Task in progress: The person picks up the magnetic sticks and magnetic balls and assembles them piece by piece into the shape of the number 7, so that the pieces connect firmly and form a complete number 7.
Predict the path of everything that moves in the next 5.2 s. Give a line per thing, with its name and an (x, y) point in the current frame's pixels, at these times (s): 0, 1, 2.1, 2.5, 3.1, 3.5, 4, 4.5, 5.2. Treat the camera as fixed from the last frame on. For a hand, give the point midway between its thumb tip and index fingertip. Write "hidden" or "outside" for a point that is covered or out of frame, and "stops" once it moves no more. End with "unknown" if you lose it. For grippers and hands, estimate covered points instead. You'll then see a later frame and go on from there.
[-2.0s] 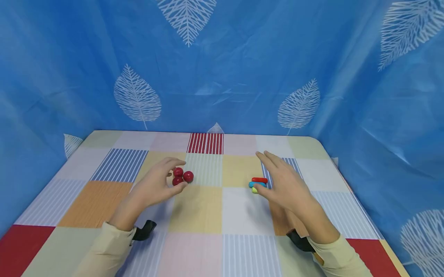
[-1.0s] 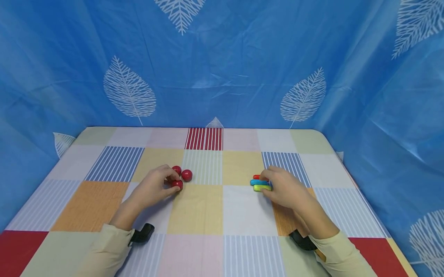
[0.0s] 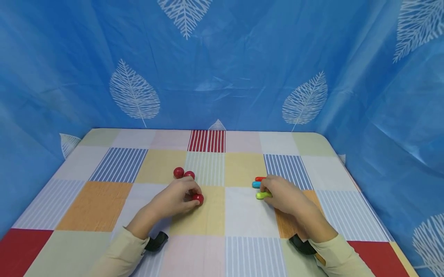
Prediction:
yellow-green magnetic stick: (264, 195) (255, 201) (233, 201) (225, 202) (214, 205) stops
right hand: (264, 197) (256, 206) (233, 203) (224, 205) (213, 209) (213, 208) (214, 197) (206, 186) (190, 176)

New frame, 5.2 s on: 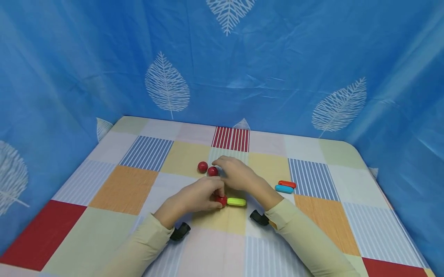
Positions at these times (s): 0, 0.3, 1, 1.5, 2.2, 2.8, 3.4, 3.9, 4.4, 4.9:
red magnetic ball: (212, 172) (213, 171) (236, 179) (250, 191) (254, 204) stops
blue magnetic stick: (284, 189) (284, 189) (284, 189) (284, 189) (284, 189) (284, 189) (283, 189) (283, 193) (279, 203) (273, 212)
right hand: (215, 172) (215, 173) (238, 181) (253, 193) (256, 207) (253, 208) (281, 190) (284, 195) (281, 207) (275, 215)

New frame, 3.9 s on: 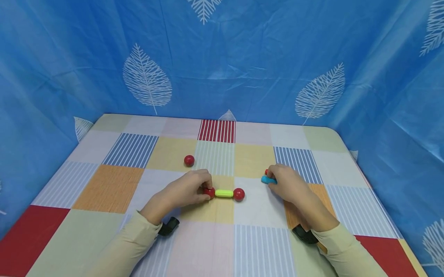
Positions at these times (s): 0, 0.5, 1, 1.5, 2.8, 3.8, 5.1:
blue magnetic stick: (269, 180) (265, 190) (260, 199) (255, 203) (240, 211) (236, 211) (235, 212)
right hand: (270, 183) (267, 194) (262, 202) (258, 206) (244, 213) (240, 214) (271, 174)

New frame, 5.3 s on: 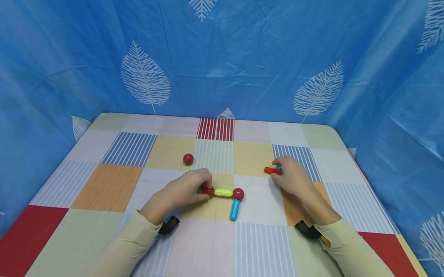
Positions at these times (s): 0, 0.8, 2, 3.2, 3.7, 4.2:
red magnetic stick: (273, 171) (270, 176) (259, 193) (230, 221) (223, 226) (218, 226)
right hand: (274, 170) (271, 179) (261, 198) (233, 226) (226, 230) (221, 231)

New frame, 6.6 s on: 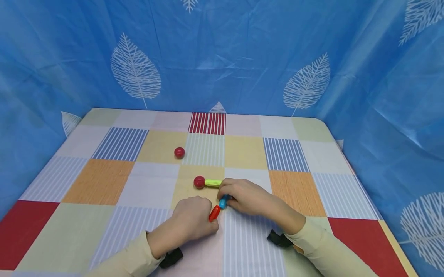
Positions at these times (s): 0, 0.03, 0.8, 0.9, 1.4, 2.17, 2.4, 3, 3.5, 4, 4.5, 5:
red magnetic ball: (200, 182) (200, 182) (201, 180) (201, 181) (201, 180) (201, 180) (201, 180) (204, 172) (204, 173) stops
yellow-green magnetic stick: (214, 183) (214, 183) (215, 182) (215, 182) (215, 182) (215, 182) (215, 182) (217, 175) (218, 174) stops
blue magnetic stick: (224, 202) (224, 202) (224, 200) (225, 200) (225, 200) (225, 201) (225, 201) (224, 194) (227, 192) (232, 193) stops
red magnetic stick: (214, 214) (214, 214) (215, 214) (214, 216) (203, 211) (206, 206) (210, 206) (214, 205) (222, 206) (227, 209) stops
left hand: (210, 224) (210, 224) (210, 223) (208, 223) (196, 205) (206, 215) (206, 215) (208, 215) (219, 214) (218, 203) (189, 155) (179, 151)
right hand: (224, 203) (224, 203) (223, 203) (224, 203) (224, 202) (225, 202) (225, 201) (224, 195) (228, 193) (232, 194) (231, 195) (229, 196)

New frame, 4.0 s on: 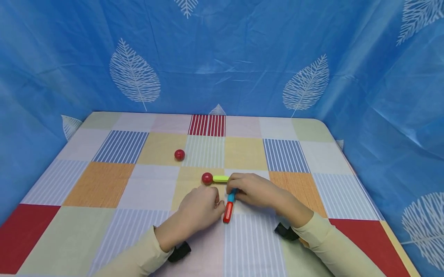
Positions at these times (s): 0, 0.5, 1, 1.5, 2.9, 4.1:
red magnetic ball: (179, 155) (179, 154) (179, 154) (180, 162) (204, 205) (221, 227)
blue magnetic stick: (232, 196) (230, 197) (231, 196) (231, 198) hidden (232, 186)
left hand: (218, 206) (189, 158) (179, 154) (181, 161) (204, 209) (223, 232)
right hand: (233, 197) (231, 198) (230, 199) (231, 201) (229, 208) (227, 211)

